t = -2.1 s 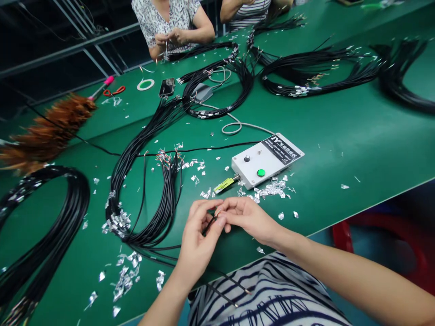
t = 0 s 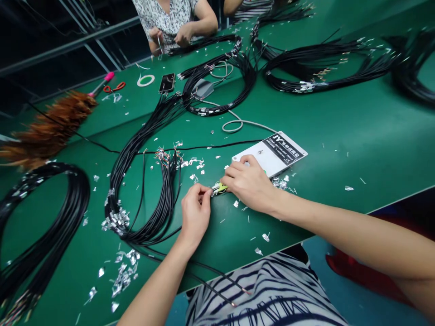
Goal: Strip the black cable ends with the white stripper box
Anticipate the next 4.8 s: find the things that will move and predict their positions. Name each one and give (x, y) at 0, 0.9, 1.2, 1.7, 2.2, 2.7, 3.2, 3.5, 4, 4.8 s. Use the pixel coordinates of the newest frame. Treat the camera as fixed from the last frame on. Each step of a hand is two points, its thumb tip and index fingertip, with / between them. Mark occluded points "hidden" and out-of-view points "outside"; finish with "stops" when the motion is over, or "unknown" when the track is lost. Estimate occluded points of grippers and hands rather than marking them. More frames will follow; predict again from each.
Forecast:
single black cable: (205, 196) (201, 198) (180, 191) hidden hidden hidden hidden hidden hidden hidden
single black cable: (217, 270) (217, 270) (217, 270) (217, 270) (218, 228) (219, 220) (218, 222) (219, 220) stops
left hand: (210, 190)/(211, 196) (206, 193)/(206, 198) (188, 192)/(182, 183) (198, 220)/(208, 217) (219, 225)/(223, 234) (222, 221)/(221, 229) (222, 221)/(220, 228) (224, 221)/(221, 229) (222, 220)/(223, 230) (226, 221)/(223, 229)
right hand: (229, 177)/(228, 185) (272, 183)/(266, 188) (262, 206)/(255, 208) (255, 223)/(247, 225) (236, 215)/(233, 222) (233, 210)/(231, 213) (227, 218)/(225, 218) (233, 208)/(228, 214) (235, 211)/(230, 214) (229, 217)/(231, 224)

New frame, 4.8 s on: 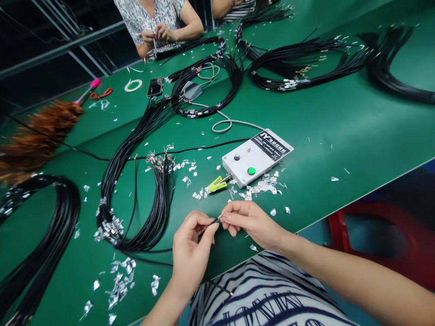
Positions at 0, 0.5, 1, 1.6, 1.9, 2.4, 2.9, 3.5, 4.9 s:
single black cable: (213, 222) (214, 223) (213, 217) (217, 215) (215, 216) (210, 218) (210, 217) (197, 198) (194, 199)
left hand: (218, 221)/(215, 230) (229, 218)/(227, 217) (217, 210)/(216, 213) (222, 213)/(220, 212) (215, 216)/(217, 217) (213, 215)/(216, 220) (215, 213)/(214, 219) (206, 191)/(200, 198) (201, 195)/(198, 200)
right hand: (220, 217)/(223, 224) (218, 221)/(227, 228) (215, 218)/(222, 224) (217, 219)/(222, 224) (222, 217)/(223, 221) (214, 214)/(222, 216) (216, 212)/(221, 216) (219, 181)/(221, 183) (260, 179)/(256, 185)

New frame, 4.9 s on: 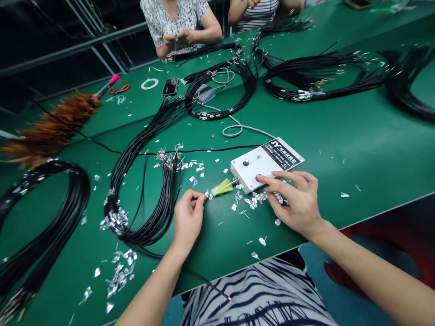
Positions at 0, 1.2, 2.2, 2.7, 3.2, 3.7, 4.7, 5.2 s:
single black cable: (205, 281) (215, 226) (212, 217) (208, 214) (210, 217) (212, 220) (206, 196) (207, 196)
left hand: (208, 195)/(204, 200) (211, 224)/(215, 230) (217, 215)/(217, 222) (211, 213)/(210, 205) (212, 210)/(209, 215) (217, 213)/(214, 224) (214, 192)/(209, 198) (216, 190)/(211, 197)
right hand: (269, 186)/(265, 192) (228, 219)/(223, 222) (217, 213)/(217, 212) (209, 212)/(213, 214) (214, 217)/(217, 222) (216, 219)/(219, 219) (229, 180)/(228, 185) (230, 181)/(228, 185)

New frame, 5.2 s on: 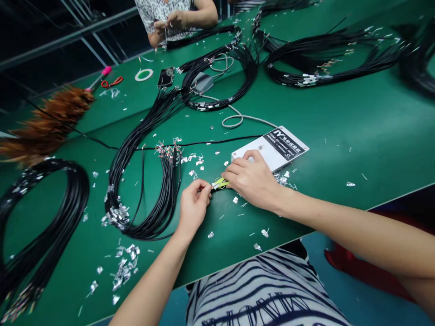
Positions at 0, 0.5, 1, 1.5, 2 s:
left hand: (215, 184)/(211, 191) (213, 186)/(211, 192) (212, 185)/(211, 192) (212, 185)/(211, 192) (206, 191)/(203, 197)
right hand: (231, 174)/(228, 178) (231, 181)/(225, 171) (229, 174)/(225, 178) (268, 173)/(262, 169) (269, 181)/(265, 184)

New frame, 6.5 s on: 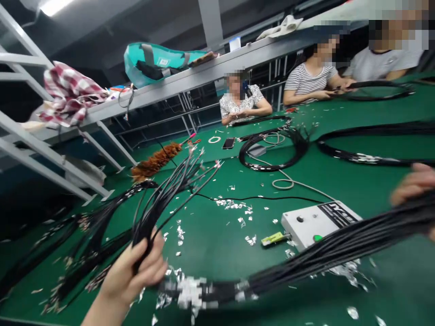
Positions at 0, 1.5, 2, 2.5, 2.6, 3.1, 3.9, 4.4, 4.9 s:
bundle of black cables: hidden (213, 232) (178, 216) (189, 232) (190, 233) (202, 214) stops
single black cable: hidden hidden hidden hidden hidden (277, 286) (268, 259) stops

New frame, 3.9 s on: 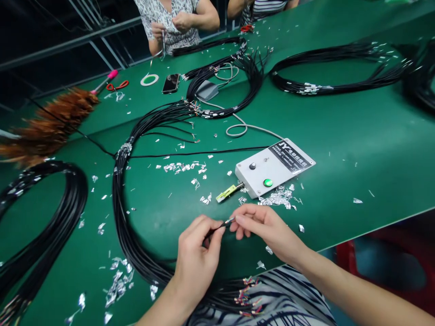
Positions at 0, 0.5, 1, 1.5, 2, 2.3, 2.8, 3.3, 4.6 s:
left hand: (220, 226)/(226, 233) (218, 228)/(225, 230) (218, 228)/(225, 230) (218, 223)/(219, 226) (219, 223)/(219, 228) (220, 221)/(216, 226) (220, 224)/(217, 230) (223, 217)/(219, 220) (218, 221)/(219, 225)
right hand: (232, 217)/(231, 224) (229, 226)/(229, 227) (226, 223)/(227, 224) (221, 225)/(222, 228) (221, 215)/(221, 221) (220, 221)/(220, 225) (218, 219)/(216, 222) (221, 223)/(225, 230) (227, 218)/(224, 225)

